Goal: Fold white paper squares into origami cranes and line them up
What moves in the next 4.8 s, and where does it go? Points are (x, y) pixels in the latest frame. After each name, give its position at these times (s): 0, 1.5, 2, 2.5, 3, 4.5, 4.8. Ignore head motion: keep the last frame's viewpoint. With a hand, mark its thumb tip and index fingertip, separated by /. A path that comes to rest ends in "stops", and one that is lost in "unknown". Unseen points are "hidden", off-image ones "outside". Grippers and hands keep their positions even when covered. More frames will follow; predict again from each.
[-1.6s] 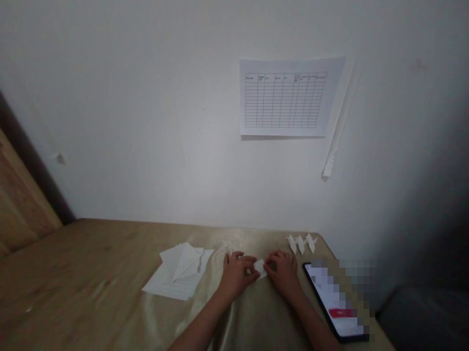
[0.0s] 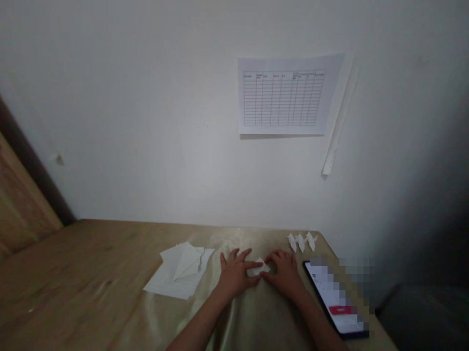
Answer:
right hand: (264, 273)/(266, 263) (265, 263)/(267, 261) (262, 276)/(265, 262) (267, 266)/(265, 263) stops

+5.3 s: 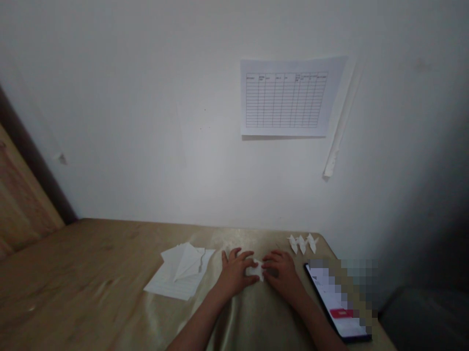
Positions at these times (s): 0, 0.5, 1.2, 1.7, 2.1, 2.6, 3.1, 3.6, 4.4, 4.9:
left hand: (258, 282)/(258, 266) (254, 286)/(257, 268) (255, 274)/(254, 273) (253, 273)/(254, 272) (254, 271)/(255, 271) (254, 270)/(255, 270) (254, 270)/(254, 265) (254, 271)/(255, 270) (254, 271)/(255, 271) (255, 277)/(253, 270)
right hand: (266, 273)/(261, 268) (265, 277)/(259, 271) (262, 278)/(260, 278) (263, 275)/(260, 277) (264, 276)/(258, 271) (265, 277)/(258, 267) (264, 277)/(256, 268) (266, 274)/(259, 270) stops

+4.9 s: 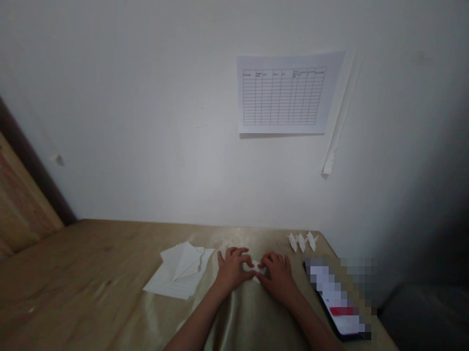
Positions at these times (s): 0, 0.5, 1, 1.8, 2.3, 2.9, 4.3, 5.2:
left hand: (254, 275)/(252, 269) (252, 269)/(253, 268) (251, 267)/(254, 266) (253, 273)/(255, 271) (255, 282)/(254, 270) (257, 284)/(254, 268) (249, 264)/(252, 265) (256, 285)/(252, 266)
right hand: (258, 273)/(260, 269) (261, 279)/(258, 269) (263, 283)/(257, 266) (266, 273)/(258, 266) stops

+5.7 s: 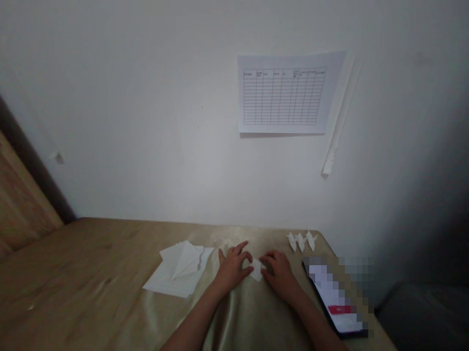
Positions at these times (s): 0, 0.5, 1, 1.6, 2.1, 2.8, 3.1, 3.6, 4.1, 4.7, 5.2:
left hand: (250, 269)/(252, 262) (251, 273)/(255, 261) (253, 267)/(254, 256) (251, 262)/(253, 255) (252, 267)/(254, 266) (255, 272)/(258, 263) (255, 271)/(256, 267) (255, 279)/(255, 266) (260, 291)/(255, 265) (254, 282)/(256, 271) (253, 279)/(256, 265)
right hand: (264, 270)/(260, 260) (263, 270)/(259, 263) (263, 266)/(263, 264) (265, 265)/(263, 267) (263, 268)/(260, 270) (264, 270)/(261, 270) (263, 269)/(259, 267) (264, 273)/(260, 265) (269, 269)/(262, 265) (269, 270)/(263, 269) (266, 269)/(264, 270)

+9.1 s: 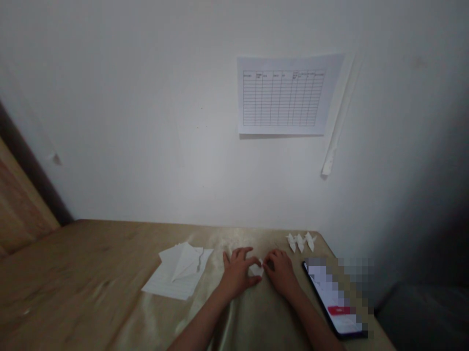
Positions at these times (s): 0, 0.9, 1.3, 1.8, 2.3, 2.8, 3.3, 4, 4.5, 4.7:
right hand: (266, 264)/(265, 264) (266, 267)/(265, 266) (269, 262)/(267, 264) (268, 264)/(267, 264) (265, 273)/(267, 266) (265, 277)/(267, 266) (266, 274)/(266, 267) (270, 263)/(268, 263) (266, 271)/(260, 270) (265, 272)/(259, 270)

